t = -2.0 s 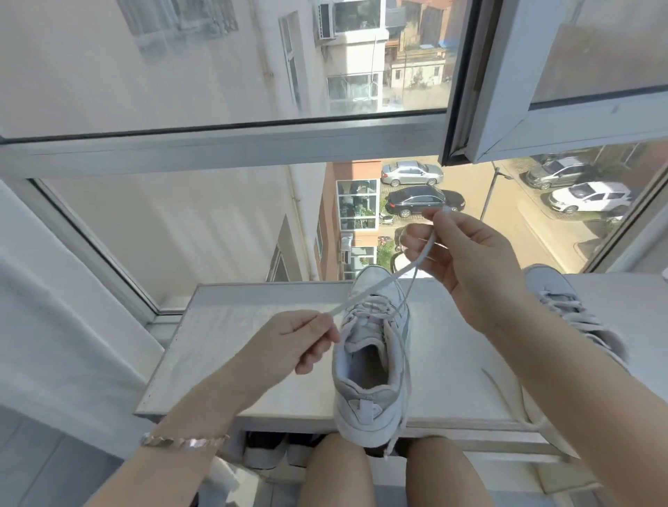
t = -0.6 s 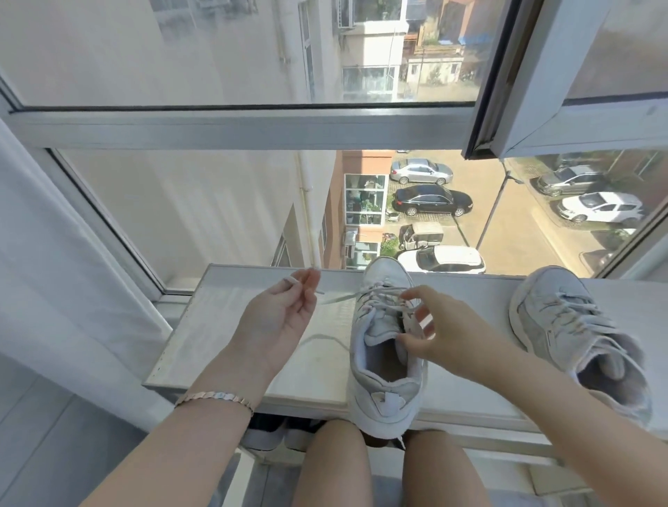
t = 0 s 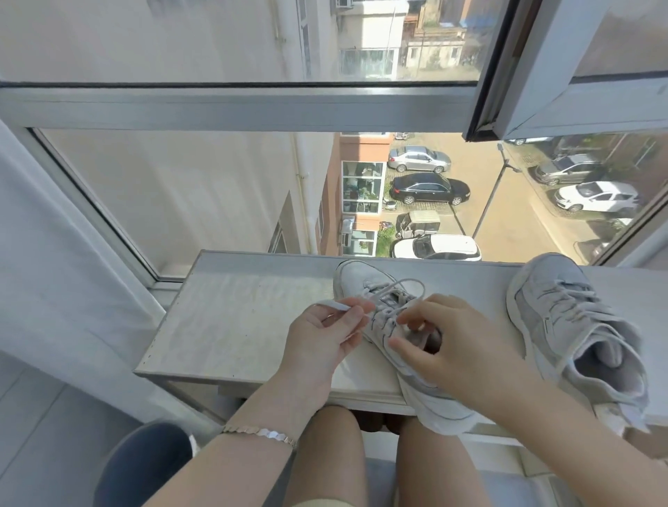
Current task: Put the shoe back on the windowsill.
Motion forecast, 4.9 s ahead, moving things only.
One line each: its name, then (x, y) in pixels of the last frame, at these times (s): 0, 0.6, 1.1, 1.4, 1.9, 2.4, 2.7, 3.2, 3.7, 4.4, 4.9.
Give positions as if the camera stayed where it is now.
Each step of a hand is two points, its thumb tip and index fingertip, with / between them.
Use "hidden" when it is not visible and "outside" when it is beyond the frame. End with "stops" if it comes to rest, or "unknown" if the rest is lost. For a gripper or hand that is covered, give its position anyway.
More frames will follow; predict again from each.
white shoelace: (378, 299) (381, 301) (382, 300) (381, 301) (383, 300) (387, 300) (384, 302) (382, 304) (410, 303) (391, 296) (413, 274)
left hand: (363, 311)/(366, 302) (377, 319)/(381, 312) (382, 314)/(389, 315) (372, 316)/(386, 320) (374, 314)/(388, 311) (377, 306)/(395, 317) (380, 321)/(394, 311) (427, 361)/(401, 307) (402, 332)/(387, 294) (385, 311)/(380, 283) (442, 305)/(445, 294)
right hand: (386, 336)/(385, 323) (395, 333)/(385, 325) (397, 333)/(385, 325) (395, 335)/(383, 327) (399, 336)/(385, 324) (396, 338)/(386, 321) (395, 336)/(392, 319) (395, 314)/(389, 324) (579, 213)/(565, 233) (408, 311)/(402, 330) (474, 235)/(456, 239)

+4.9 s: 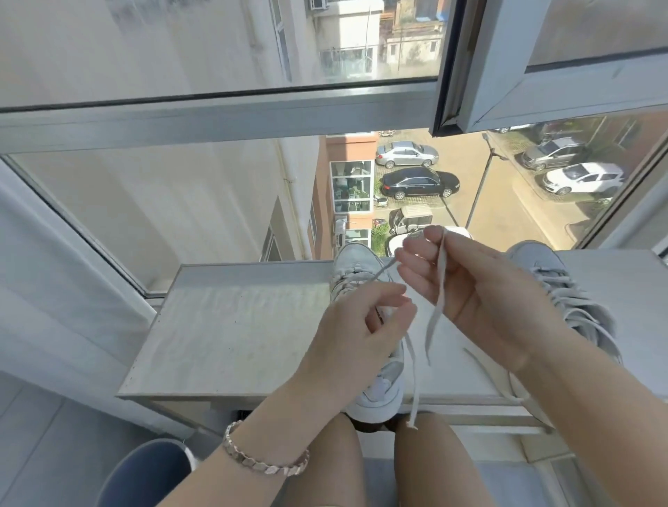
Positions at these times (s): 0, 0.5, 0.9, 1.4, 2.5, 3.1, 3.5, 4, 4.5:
white shoelace: (381, 274) (375, 295) (384, 259) (377, 292) (380, 296) (377, 298) (368, 294) (346, 307) (359, 296)
left hand: (413, 302)/(416, 291) (380, 263)/(399, 274) (396, 266)/(405, 273) (406, 315)/(386, 305) (393, 326)/(391, 318) (378, 318)/(384, 316) (333, 276)/(348, 283) (263, 301)/(272, 313) (369, 306)/(361, 301)
right hand: (439, 230)/(419, 235) (385, 310)/(382, 302) (443, 260)/(437, 269) (396, 304)/(402, 307) (385, 304)/(396, 316) (383, 317)/(381, 322) (377, 331)/(383, 315) (378, 318)/(385, 295) (386, 313)/(385, 331)

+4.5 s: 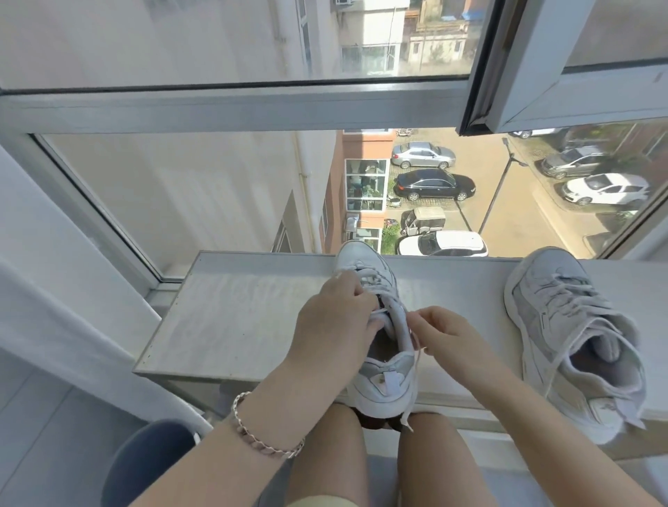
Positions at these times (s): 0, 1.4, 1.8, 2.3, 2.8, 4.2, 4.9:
white shoelace: (376, 291) (365, 288) (368, 294) (363, 292) (364, 294) (391, 290) (382, 284)
left hand: (386, 302)/(377, 296) (289, 265)/(302, 267) (316, 286)/(317, 280) (344, 301)/(341, 293) (343, 300)/(341, 294) (371, 299)/(356, 281) (376, 298)/(376, 289)
right hand: (402, 310)/(399, 328) (380, 308)/(368, 303) (361, 315)/(374, 330) (351, 300)/(364, 316) (357, 318)/(359, 318) (486, 245)/(480, 269) (381, 301)/(381, 318)

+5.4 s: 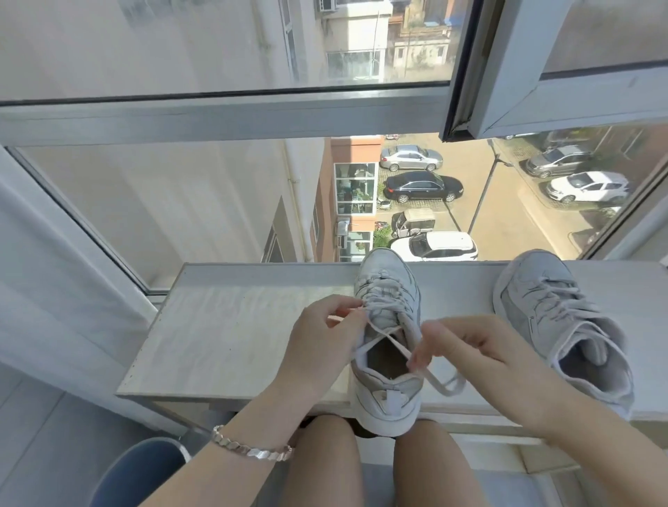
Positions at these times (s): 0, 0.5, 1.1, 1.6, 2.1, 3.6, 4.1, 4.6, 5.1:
white shoelace: (386, 312) (387, 310) (385, 310) (385, 307) (385, 309) (383, 308) (382, 317) (376, 301) (381, 305)
left hand: (366, 305)/(373, 301) (387, 283)/(380, 280) (368, 278)/(371, 276) (374, 276)/(386, 282) (376, 274)/(380, 282) (365, 283)/(372, 279) (386, 299)/(370, 286) (376, 302)/(369, 281) (375, 302)/(373, 285)
right hand: (416, 324)/(408, 371) (380, 279)/(390, 282) (380, 276)/(381, 278) (394, 282)/(392, 284) (386, 272)/(388, 278) (394, 287)/(389, 287) (367, 290)/(371, 300) (376, 298)/(384, 304) (380, 288)/(380, 302)

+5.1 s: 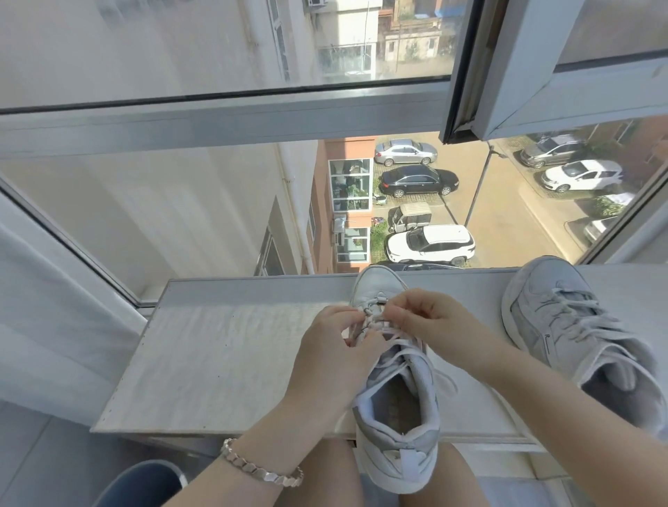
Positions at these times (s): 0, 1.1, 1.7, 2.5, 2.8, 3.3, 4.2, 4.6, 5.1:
white sneaker: (392, 378) (393, 381) (395, 388) (382, 391) stops
white shoelace: (382, 328) (394, 341) (395, 342) (378, 345) (377, 348) (370, 349) (367, 354) stops
left hand: (375, 325)/(373, 304) (396, 316)/(392, 325) (388, 323)/(384, 305) (374, 334)/(375, 335) (353, 319)/(355, 333) (384, 366)/(371, 316) (383, 396)/(359, 329) (385, 399)/(356, 320) (389, 396)/(355, 319)
right hand: (380, 309)/(381, 325) (393, 346)/(400, 334) (400, 339)/(418, 354) (394, 371)/(387, 345) (391, 368)/(389, 348) (382, 377)/(364, 325) (360, 327)/(367, 341) (365, 341)/(374, 354) (349, 344)/(359, 350)

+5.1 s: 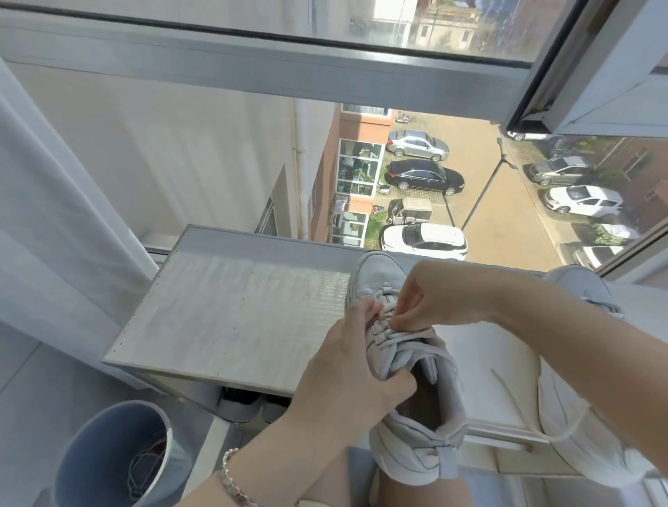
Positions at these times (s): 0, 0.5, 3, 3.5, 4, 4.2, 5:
left hand: (411, 371)/(385, 293) (426, 362)/(391, 288) (390, 316)/(393, 318) (381, 298)/(366, 320) (376, 301)/(381, 306) (374, 299)/(389, 316) (378, 302)/(372, 305)
right hand: (378, 315)/(383, 323) (403, 308)/(414, 334) (409, 341)/(416, 338) (413, 347)/(417, 337) (398, 323)/(409, 335) (419, 333)/(407, 335) (395, 319)/(405, 329)

